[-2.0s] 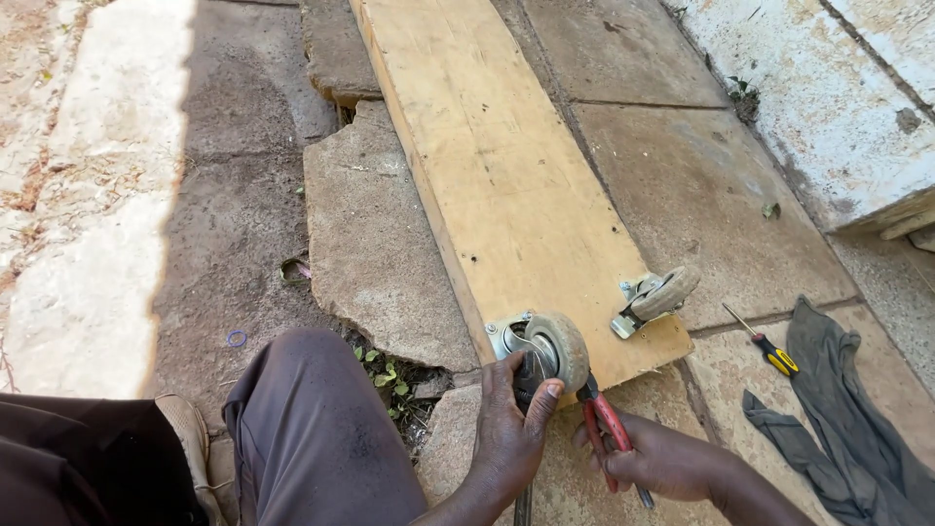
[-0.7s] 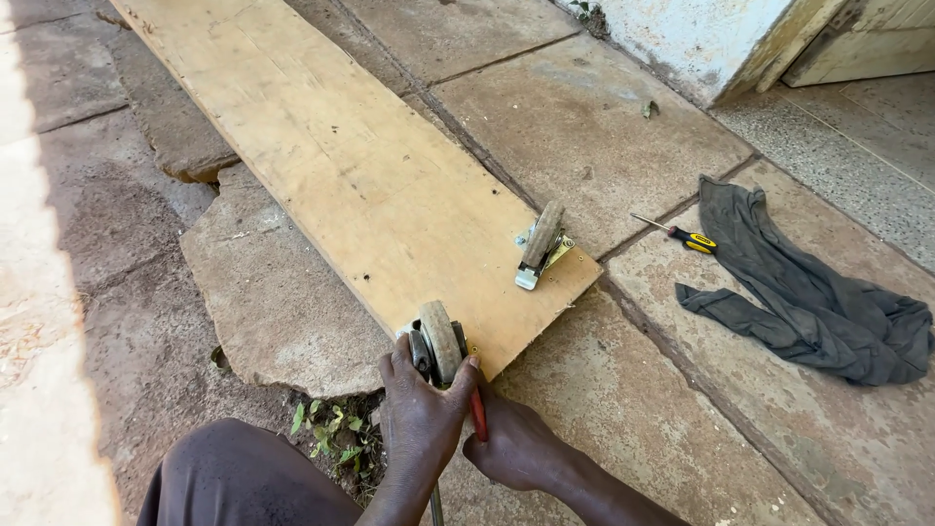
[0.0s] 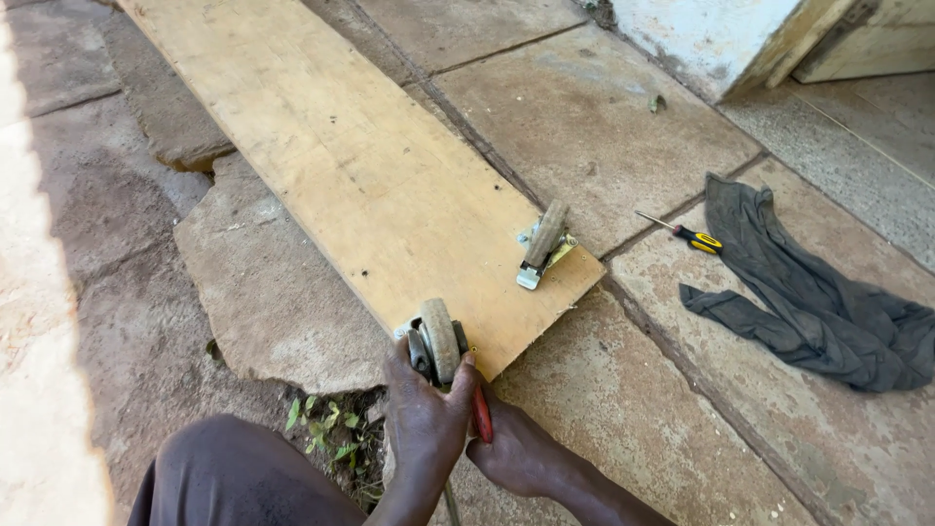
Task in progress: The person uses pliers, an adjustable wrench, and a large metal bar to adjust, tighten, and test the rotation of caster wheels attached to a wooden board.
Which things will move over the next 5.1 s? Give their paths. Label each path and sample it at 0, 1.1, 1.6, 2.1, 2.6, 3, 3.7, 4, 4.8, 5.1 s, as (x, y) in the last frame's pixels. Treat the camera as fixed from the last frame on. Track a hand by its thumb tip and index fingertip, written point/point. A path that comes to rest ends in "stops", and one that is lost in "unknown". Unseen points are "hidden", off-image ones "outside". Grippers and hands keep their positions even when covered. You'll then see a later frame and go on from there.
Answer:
red-handled pliers: (481, 409) (432, 370) (509, 365) (526, 348) (556, 317) (580, 330) (639, 409) (578, 477) outside outside
large adjustable wrench: (446, 489) (431, 471) (445, 465) (450, 456) (452, 453) (455, 448) (452, 454) (450, 460) (491, 437) (504, 463)
left hand: (473, 356)/(413, 340) (468, 377)/(406, 337) (463, 374)/(410, 332) (467, 374)/(413, 333) (465, 376)/(411, 337) (463, 381)/(408, 341) (457, 375)/(406, 336) (435, 372)/(417, 335) (412, 350)/(426, 337) (436, 321)/(442, 287)
right hand: (476, 441)/(451, 404) (461, 452)/(455, 397) (477, 427)/(493, 458) (500, 432)/(502, 421) (474, 436)/(484, 433) (487, 450)/(477, 424) (488, 457)/(495, 440) (543, 505)/(542, 460) (484, 477)/(479, 483) (500, 475)/(484, 463)

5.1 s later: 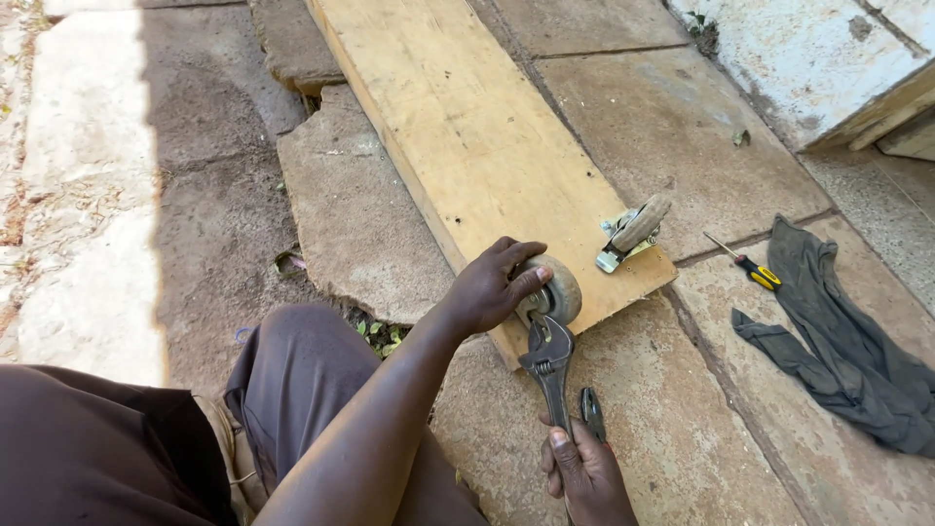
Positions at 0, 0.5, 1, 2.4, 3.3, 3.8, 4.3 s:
large adjustable wrench: (560, 424) (570, 402) (640, 402) (581, 379) hidden hidden (649, 355)
grey swivel caster wheel: (549, 291) (548, 270) (531, 304) (529, 300) (534, 292) stops
left hand: (547, 274)/(545, 250) (532, 269)/(521, 274) (525, 279)/(549, 281) (512, 275)/(551, 271) (572, 326)/(531, 248) (561, 313)/(527, 251) (560, 314)/(531, 257)
right hand: (557, 432)/(537, 422) (570, 402)/(553, 398) (640, 408)/(627, 397) (569, 398)/(573, 343) unknown

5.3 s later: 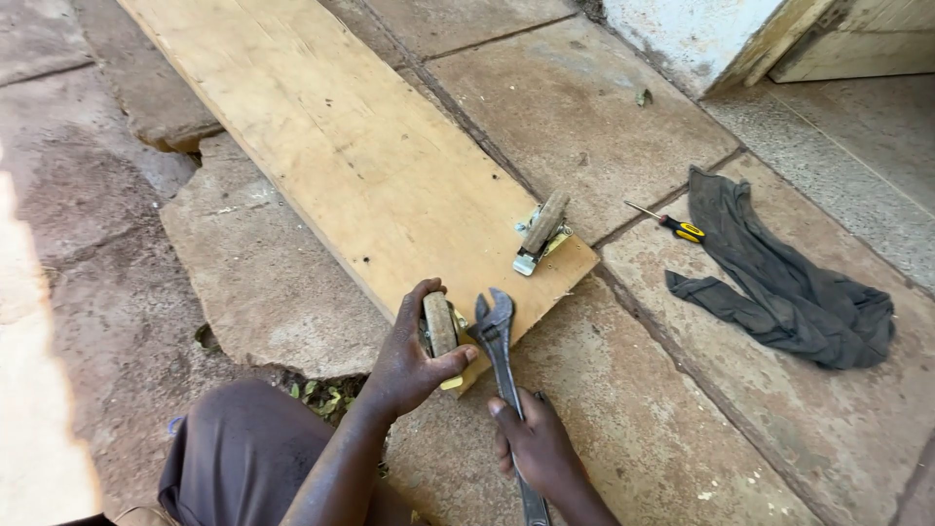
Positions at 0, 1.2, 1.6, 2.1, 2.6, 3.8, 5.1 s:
large adjustable wrench: (510, 402) (496, 373) (491, 362) (482, 361) (486, 359) (477, 356) (475, 354)
right hand: (493, 405)/(489, 419) (476, 373)/(496, 398) (470, 371)/(498, 389) (468, 380)/(497, 352) (471, 375)/(496, 382) (465, 379)/(479, 362) (462, 379)/(479, 372)

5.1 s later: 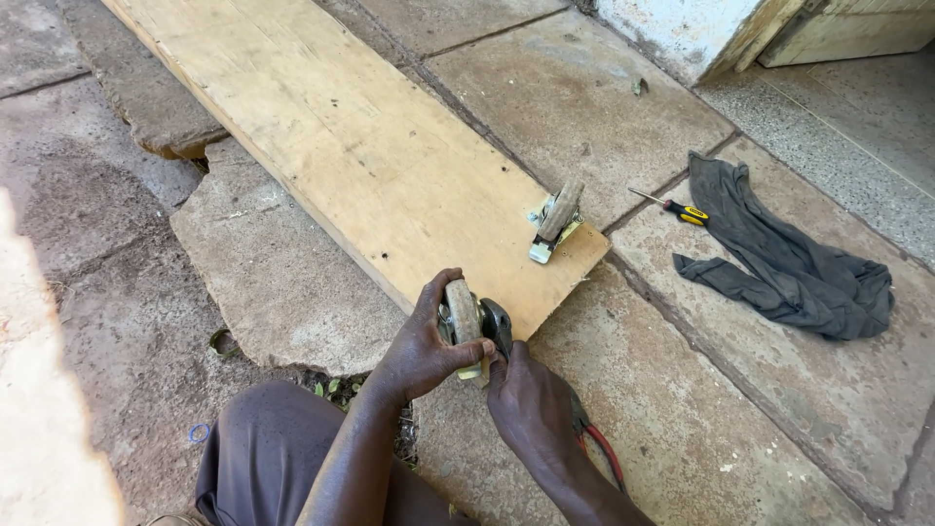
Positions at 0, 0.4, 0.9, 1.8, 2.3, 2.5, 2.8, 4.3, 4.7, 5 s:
large adjustable wrench: (503, 338) (505, 335) (510, 343) (501, 341) (500, 340) (498, 337) (500, 342) (485, 417) (494, 412) (492, 409)
left hand: (491, 341)/(464, 271) (490, 341)/(460, 268) (490, 340)/(454, 263) (490, 340)/(453, 265) (489, 340)/(452, 265) (487, 340)/(452, 264) (485, 309)/(455, 266) (471, 278)/(480, 268) (473, 282)/(477, 284) (469, 281)/(479, 283)
right hand: (492, 362)/(506, 354) (490, 355)/(508, 358) (495, 353)/(522, 385) (490, 355)/(502, 351) (481, 359)/(504, 339) (488, 355)/(499, 340) (484, 357)/(499, 341) (490, 413)/(466, 394) (493, 401)/(474, 375) (495, 401)/(469, 369)

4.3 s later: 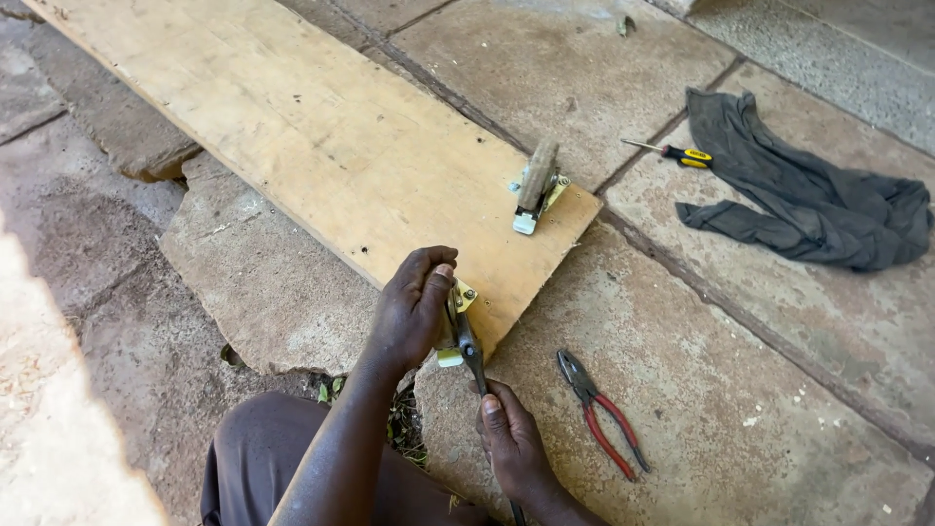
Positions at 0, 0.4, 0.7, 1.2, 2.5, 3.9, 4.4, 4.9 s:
large adjustable wrench: (486, 402) (494, 396) (490, 395) (484, 394) (470, 387) hidden (495, 389) (495, 391)
grey swivel caster wheel: (444, 311) (452, 306) (454, 301) (454, 300) (462, 295) (437, 287) (443, 284) (435, 287)
left hand: (444, 265)/(456, 252) (447, 268)/(456, 269) (444, 268)/(458, 267) (446, 266)/(460, 267) (458, 273)/(454, 281) (438, 270)/(446, 258) stops
right hand: (490, 397)/(467, 381) (490, 386)/(471, 361) (490, 386)/(464, 356) (486, 385)/(460, 355) (464, 384)/(442, 387) unknown

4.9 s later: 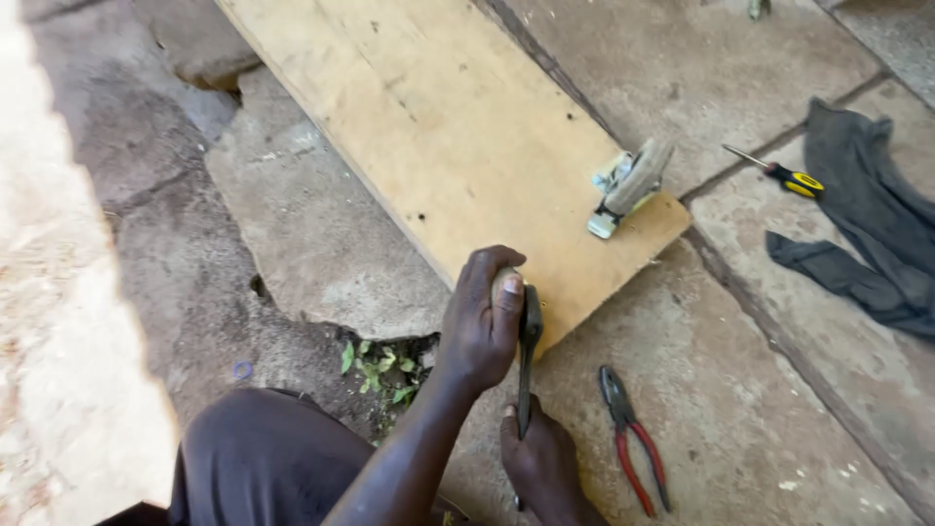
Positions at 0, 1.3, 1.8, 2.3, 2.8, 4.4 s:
large adjustable wrench: (524, 394) (651, 396) (692, 369) (710, 338) (694, 354) (581, 381)
left hand: (512, 278)/(522, 262) (516, 341)/(484, 291) (522, 340)/(489, 290) (520, 342)/(484, 291) (523, 341)/(486, 292) (528, 350)/(489, 290)
right hand: (509, 410)/(513, 403) (636, 415)/(654, 367) (608, 359)/(634, 394) (607, 336)/(658, 363) (601, 337)/(643, 396) (577, 434)/(596, 359)

